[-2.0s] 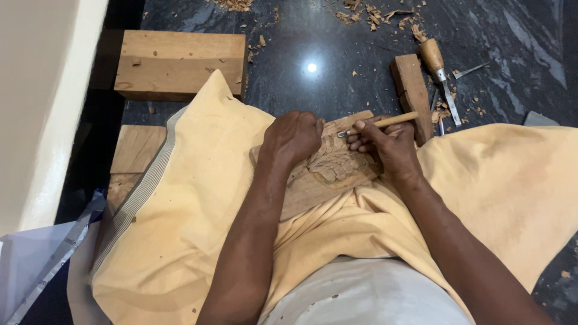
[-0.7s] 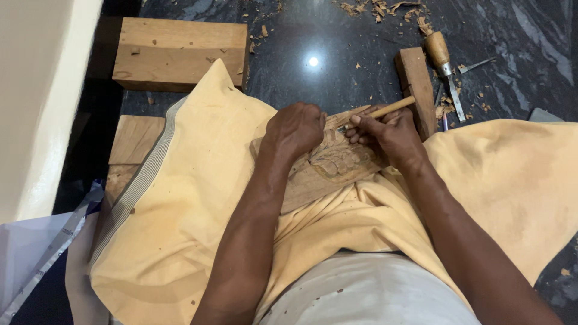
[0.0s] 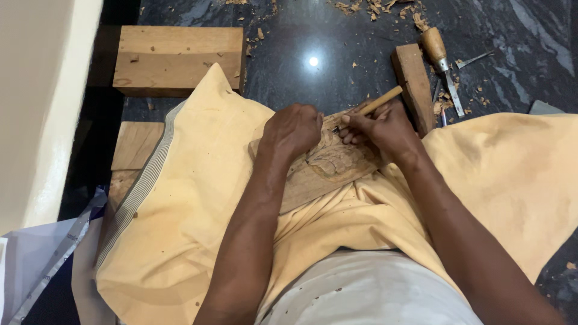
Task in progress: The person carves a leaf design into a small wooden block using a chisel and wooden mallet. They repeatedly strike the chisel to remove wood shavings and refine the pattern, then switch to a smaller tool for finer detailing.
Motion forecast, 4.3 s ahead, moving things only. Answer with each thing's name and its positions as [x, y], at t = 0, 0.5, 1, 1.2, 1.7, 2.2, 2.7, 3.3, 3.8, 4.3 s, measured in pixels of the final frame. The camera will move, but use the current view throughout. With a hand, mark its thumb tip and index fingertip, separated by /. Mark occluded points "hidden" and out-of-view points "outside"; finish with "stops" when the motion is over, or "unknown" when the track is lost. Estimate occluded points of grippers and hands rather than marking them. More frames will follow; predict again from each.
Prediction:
small carving tool with thin wooden handle: [368, 109] [385, 117] [377, 116] [373, 113] [380, 119] [380, 124] [387, 124] [382, 125] [380, 124] [383, 130]
right hand: [348, 117]/[347, 120] [365, 115]/[362, 120] [357, 119]/[353, 122] [354, 118]/[351, 119] [359, 121]/[357, 123] [359, 123]/[356, 128] [366, 121]/[364, 126] [360, 125]/[357, 131] [359, 124]/[358, 127] [361, 128]/[360, 133]

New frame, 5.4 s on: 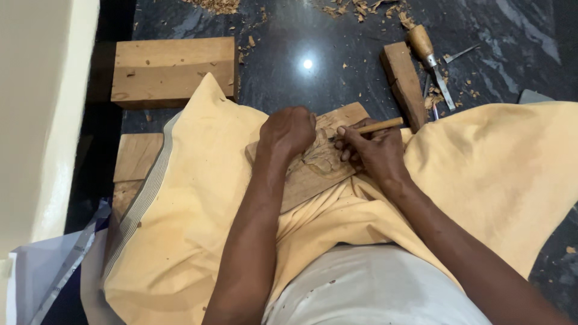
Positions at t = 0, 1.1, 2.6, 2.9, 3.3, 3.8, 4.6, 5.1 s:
wooden block with carved leaf design: [314, 158] [332, 94] [269, 63] [346, 87] [317, 76] [314, 78] stops
small carving tool with thin wooden handle: [366, 130] [439, 85] [408, 28] [414, 32] [353, 59] [338, 55] [330, 53] [345, 61]
left hand: [308, 117]/[306, 127] [313, 59]/[298, 79] [300, 89]/[252, 60] [361, 122]/[320, 83] [342, 115]/[284, 79] [341, 115]/[279, 86] stops
right hand: [342, 129]/[343, 136] [420, 75]/[411, 82] [397, 19]/[394, 23] [398, 24]/[397, 28] [340, 61]/[340, 63] [323, 58]/[324, 64] [319, 59]/[319, 59] [332, 57]/[326, 61]

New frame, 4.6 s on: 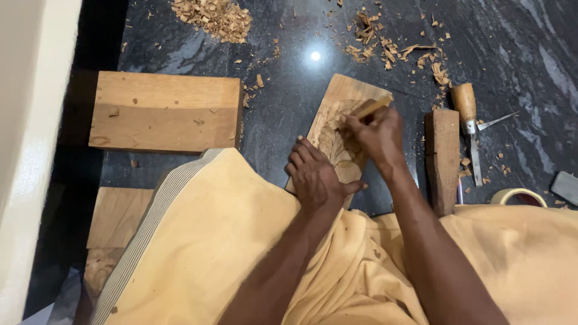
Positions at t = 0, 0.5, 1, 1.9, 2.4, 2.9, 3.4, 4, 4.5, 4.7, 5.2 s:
small carving tool with thin wooden handle: [365, 112] [381, 126] [373, 124] [368, 123] [366, 122] [359, 113] [368, 114] [362, 107] [365, 110] [366, 109] [369, 105]
right hand: [350, 117]/[350, 117] [367, 118]/[357, 119] [357, 122]/[353, 125] [330, 128]/[333, 123] [353, 119]/[348, 125] [343, 115]/[342, 117] [351, 112]/[348, 116] [348, 111]/[344, 114] [350, 109]/[348, 114] [349, 109]/[347, 116] [353, 106]/[352, 106]

